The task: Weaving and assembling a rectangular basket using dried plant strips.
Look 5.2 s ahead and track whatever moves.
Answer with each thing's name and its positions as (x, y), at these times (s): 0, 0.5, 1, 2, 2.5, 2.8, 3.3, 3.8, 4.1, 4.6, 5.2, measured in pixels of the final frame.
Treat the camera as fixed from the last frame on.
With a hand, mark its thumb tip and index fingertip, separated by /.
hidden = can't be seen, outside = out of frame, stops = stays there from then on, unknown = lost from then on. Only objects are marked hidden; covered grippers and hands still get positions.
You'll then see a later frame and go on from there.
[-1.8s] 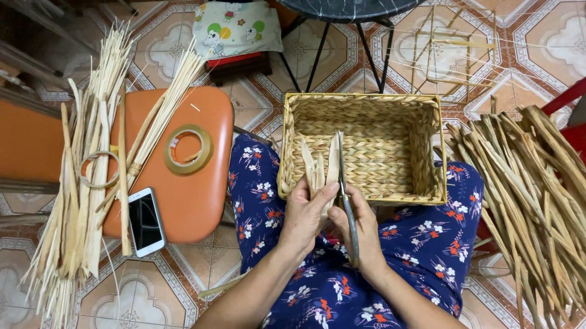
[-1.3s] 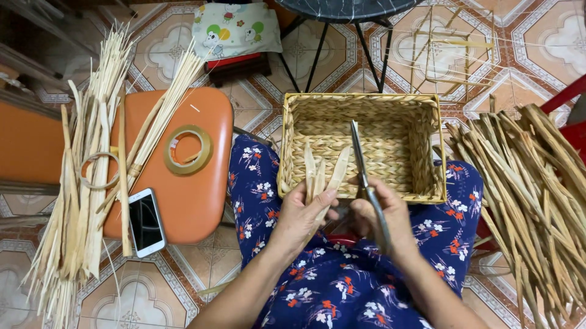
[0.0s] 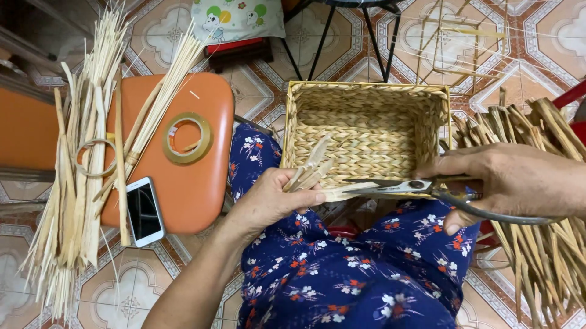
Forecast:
metal scissors: (441, 189) (440, 193) (429, 198) (385, 170) (188, 173) (175, 170) (188, 165) stops
small bunch of dried plant strips: (312, 175) (312, 174) (317, 176) (243, 137) (321, 91) (387, 52) outside (345, 86) (333, 159) (333, 153) (358, 154)
long pointed dried plant strip: hidden hidden hidden hidden hidden hidden hidden hidden hidden (364, 152) (544, 178)
left hand: (323, 198)/(315, 200) (323, 197)/(317, 198) (327, 198)/(323, 196) (267, 148)/(274, 149) unknown
right hand: (447, 233)/(415, 176) (450, 230)/(416, 182) (431, 233)/(411, 188) (375, 190)/(379, 159) (212, 194)/(208, 164) (200, 190)/(198, 177) (375, 143)/(399, 119) (364, 145)/(366, 147) (349, 177)/(360, 174) (376, 154)/(377, 154) (584, 167)/(570, 166)

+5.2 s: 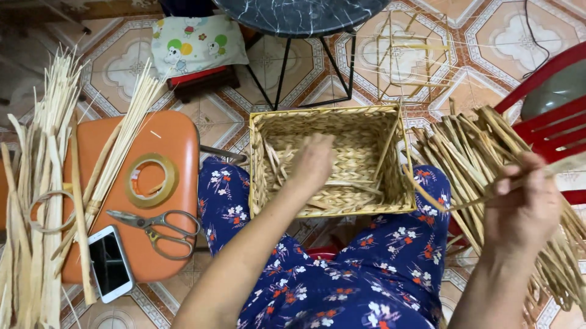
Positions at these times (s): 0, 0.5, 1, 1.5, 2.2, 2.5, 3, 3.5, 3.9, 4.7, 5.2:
rectangular woven basket: (331, 161) (331, 161) (330, 163) (346, 161) (334, 153) (338, 153) (338, 153) (338, 153) (339, 148) (330, 190) (326, 189)
small bunch of dried plant strips: (325, 187) (305, 186) (322, 192) stops
long pointed dried plant strip: (504, 186) (479, 192) (420, 161) (396, 61) (437, 180) (460, 248) (415, 269) (372, 240) (363, 214) (374, 252) (352, 271)
left hand: (328, 151)/(330, 138) (356, 181)/(355, 175) (265, 119)/(268, 114) (270, 212)/(269, 194) (286, 218)/(279, 204) (333, 241)/(329, 209) (343, 263)/(343, 257) (304, 239)/(299, 225) (296, 214)/(293, 211) (291, 236)/(287, 226) (290, 238)/(288, 223)
right hand: (537, 172)/(524, 173) (474, 192)/(461, 189) (414, 185)/(419, 186) (413, 86)/(418, 78) unknown

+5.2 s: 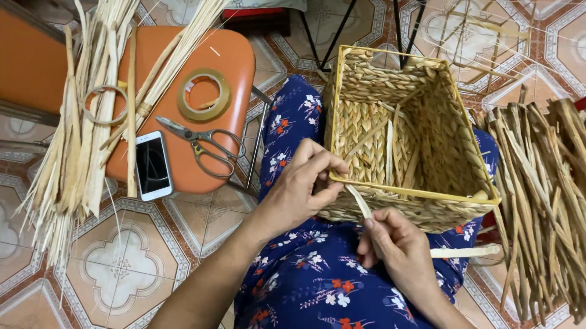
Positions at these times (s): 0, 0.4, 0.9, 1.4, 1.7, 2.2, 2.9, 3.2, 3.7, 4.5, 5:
long pointed dried plant strip: (385, 236) (371, 251) (367, 248) (359, 241) (359, 240) (363, 218) (362, 229) (366, 235) (373, 238) (350, 210) (340, 241)
left hand: (342, 185)/(344, 170) (337, 183)/(344, 170) (345, 197)/(344, 179) (342, 174)/(349, 172) (343, 178)/(345, 173) (347, 161)/(339, 157) (330, 182)/(334, 176) (333, 189)/(335, 179) (329, 186)/(331, 180) (307, 176)/(308, 174) (330, 179)/(333, 171)
right hand: (370, 222)/(364, 225) (362, 216)/(353, 225) (362, 211)/(352, 220) (357, 201)/(343, 205) (355, 203)/(343, 207) (357, 210)/(352, 206) (356, 173)/(352, 175) (354, 174)/(349, 178) (343, 184)/(348, 186) (358, 220)/(365, 211) (347, 278)/(337, 245)

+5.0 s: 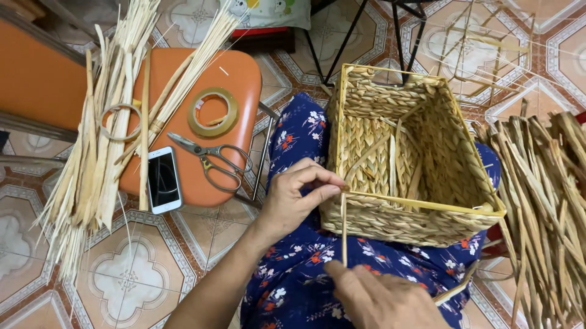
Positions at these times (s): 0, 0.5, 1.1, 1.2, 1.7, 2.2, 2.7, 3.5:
long pointed dried plant strip: (345, 251) (443, 72) (411, 82) (406, 81) (404, 74) (382, 77) (367, 86) (365, 102)
left hand: (335, 190)/(338, 182) (344, 185)/(342, 179) (341, 192)/(337, 188) (341, 192)/(337, 187) (343, 188)/(339, 185) (342, 190)/(339, 188) (350, 202)/(342, 184) (344, 203)/(342, 182)
right hand: (352, 288)/(342, 255) (453, 36)/(407, 30) outside outside (407, 98)/(397, 115) (378, 127)/(370, 131) (371, 134)/(363, 139) (362, 150)/(355, 158)

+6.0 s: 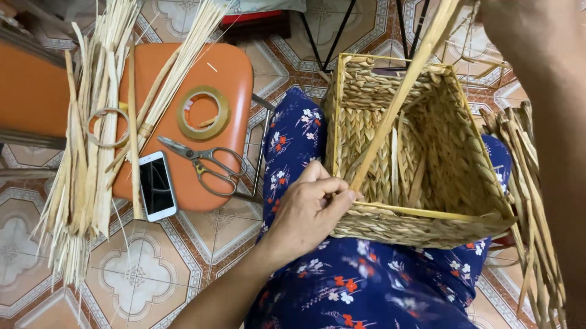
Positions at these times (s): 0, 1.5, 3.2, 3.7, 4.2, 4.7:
long pointed dried plant strip: (406, 87) (377, 106) (388, 263) (429, 222) (417, 103) (375, 111)
left hand: (352, 194)/(349, 193) (353, 212)/(340, 195) (347, 201)/(346, 188) (358, 200)/(358, 203) (360, 204)/(355, 198) (358, 197)/(349, 194)
right hand: outside (384, 101)/(376, 119) unknown

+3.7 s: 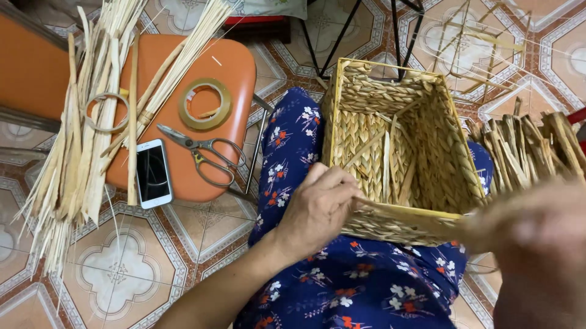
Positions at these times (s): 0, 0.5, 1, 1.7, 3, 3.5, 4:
long pointed dried plant strip: (421, 219) (415, 105) (374, 111) (361, 118) (390, 241) (454, 199) (419, 118)
left hand: (355, 197)/(354, 199) (357, 199)/(352, 193) (355, 193)/(346, 190) (351, 210)/(346, 184) (354, 189)/(344, 181) (347, 202)/(358, 195) (359, 204)/(353, 192)
right hand: (545, 156)/(523, 154) (487, 2)/(472, 13) (394, 94)/(383, 110) (375, 110)/(367, 128) (416, 283)/(399, 262) unknown

